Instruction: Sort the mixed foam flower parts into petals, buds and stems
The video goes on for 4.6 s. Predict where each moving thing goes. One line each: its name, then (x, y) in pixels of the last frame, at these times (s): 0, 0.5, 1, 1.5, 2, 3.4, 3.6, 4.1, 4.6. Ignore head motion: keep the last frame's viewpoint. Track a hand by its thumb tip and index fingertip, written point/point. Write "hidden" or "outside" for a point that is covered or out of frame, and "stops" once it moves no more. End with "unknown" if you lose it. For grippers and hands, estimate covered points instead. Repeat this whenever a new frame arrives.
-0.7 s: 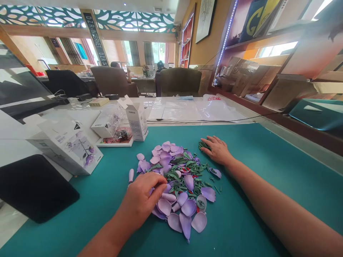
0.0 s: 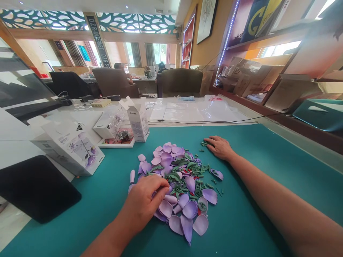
bunch of green stems: (205, 144) (217, 146) (217, 146) (217, 146) (217, 146) (213, 144) (214, 145) (218, 144) (218, 146)
pile of mixed flower parts: (180, 182) (180, 182) (173, 188) (171, 184) (165, 176) stops
left hand: (167, 188)/(169, 193) (160, 181)/(164, 184) (149, 170)/(148, 162) outside/(212, 212) (193, 236)/(198, 213) (189, 202)/(188, 182) (191, 190)/(193, 180) (181, 180)/(184, 186) (175, 175)/(174, 169)
right hand: (207, 145)/(204, 140) (201, 155)/(196, 155) (187, 166)/(183, 157) (210, 180)/(203, 167) (197, 183)/(192, 168) (212, 144)/(206, 145) (221, 140)/(216, 140) (207, 145)/(206, 145) (178, 175)/(178, 174)

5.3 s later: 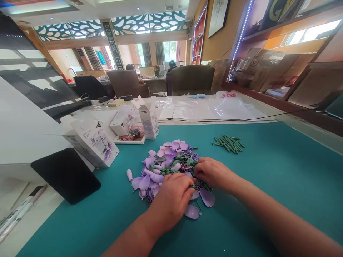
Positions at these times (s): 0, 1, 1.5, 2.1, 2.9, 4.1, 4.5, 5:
small red connector: hidden hidden (186, 173) (185, 174) (184, 175) (183, 167) (183, 166) (181, 165)
left hand: (191, 187)/(196, 189) (188, 188)/(189, 193) (186, 177)/(190, 181) (185, 178)/(190, 183) (184, 178)/(188, 186) (183, 176)/(185, 167) (183, 172)/(183, 165) (184, 173)/(182, 163)
right hand: (198, 173)/(198, 179) (197, 174)/(196, 178) (190, 170)/(188, 167) (186, 173)/(185, 173) (186, 173)/(185, 176) (202, 162)/(196, 165) (204, 163)/(200, 167) (205, 175)/(201, 181)

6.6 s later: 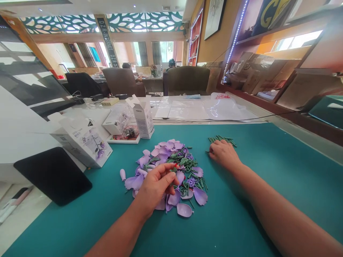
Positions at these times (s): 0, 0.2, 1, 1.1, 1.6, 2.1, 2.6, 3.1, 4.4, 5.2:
long green stem: hidden hidden (182, 162) (182, 162) (180, 163) (180, 162) (179, 164) (176, 173) (163, 214) (120, 250)
left hand: (178, 172)/(177, 167) (178, 173)/(178, 170) (177, 174)/(178, 171) (177, 174)/(178, 172) (177, 175)/(177, 173) (177, 177)/(179, 174) (174, 172)/(178, 173) (174, 174)/(175, 185) (162, 204)/(165, 208) (134, 223)/(135, 228)
right hand: (211, 152)/(211, 154) (196, 157)/(192, 153) (185, 161)/(185, 156) (185, 161)/(184, 156) (184, 161)/(183, 157) (183, 162)/(184, 159) (181, 163)/(184, 163) (181, 169)/(180, 174) (204, 194)/(208, 198) (189, 221)/(191, 211)

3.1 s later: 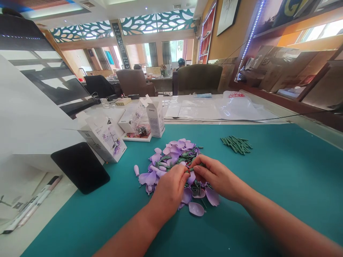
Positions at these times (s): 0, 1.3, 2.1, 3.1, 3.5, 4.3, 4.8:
long green stem: (192, 170) (179, 199) (134, 217) stops
pale purple petal: (197, 208) (197, 208) (196, 211) (198, 202) (236, 183) (277, 193) (304, 200)
left hand: (186, 172)/(187, 183) (176, 200)/(179, 203) (148, 215)/(149, 220) (139, 215)/(138, 221) (140, 211)/(138, 217) (133, 214)/(131, 218) (139, 211)/(138, 209)
right hand: (194, 167)/(193, 172) (217, 195)/(220, 198) (201, 219)/(203, 210) (196, 205)/(197, 198) (239, 185)/(232, 174) (256, 185)/(252, 178) (182, 189)/(175, 194)

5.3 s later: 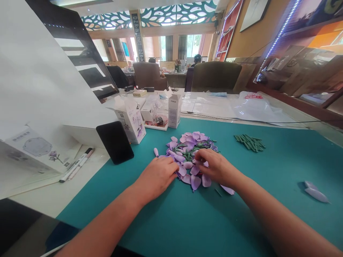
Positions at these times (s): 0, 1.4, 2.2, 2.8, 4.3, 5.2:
bunch of pale purple petals: hidden (173, 147) (174, 150) (180, 160) hidden (265, 156)
left hand: (175, 173)/(176, 175) (172, 151)/(175, 152) (179, 147)/(180, 144) (176, 148)/(187, 152) (200, 155)/(203, 149) (201, 157)/(200, 139)
right hand: (198, 163)/(195, 163) (189, 167)/(192, 170) (191, 167)/(192, 170) (200, 150)/(195, 152) (197, 143)/(184, 148) (261, 143)/(256, 147)

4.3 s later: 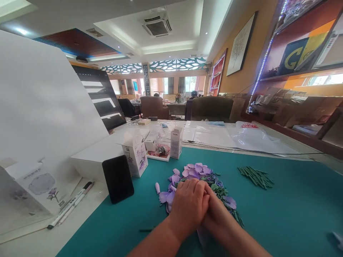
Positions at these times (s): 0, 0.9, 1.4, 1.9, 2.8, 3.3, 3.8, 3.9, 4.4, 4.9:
bunch of pale purple petals: hidden (276, 199) hidden hidden outside outside outside outside hidden hidden
small pale purple petal: hidden hidden hidden hidden (209, 190) (204, 194) (174, 174) (173, 175) (178, 180) (178, 179)
left hand: (206, 195)/(208, 187) (207, 198)/(204, 177) (200, 190)/(200, 180) (194, 185)/(197, 181) (192, 185)/(196, 188) (203, 200)/(210, 185) (175, 168)/(178, 167) (174, 168)/(177, 168) (178, 173)/(183, 173) (177, 173)/(183, 173)
right hand: (202, 181)/(189, 185) (267, 183)/(264, 186) (330, 226)/(330, 232) unknown

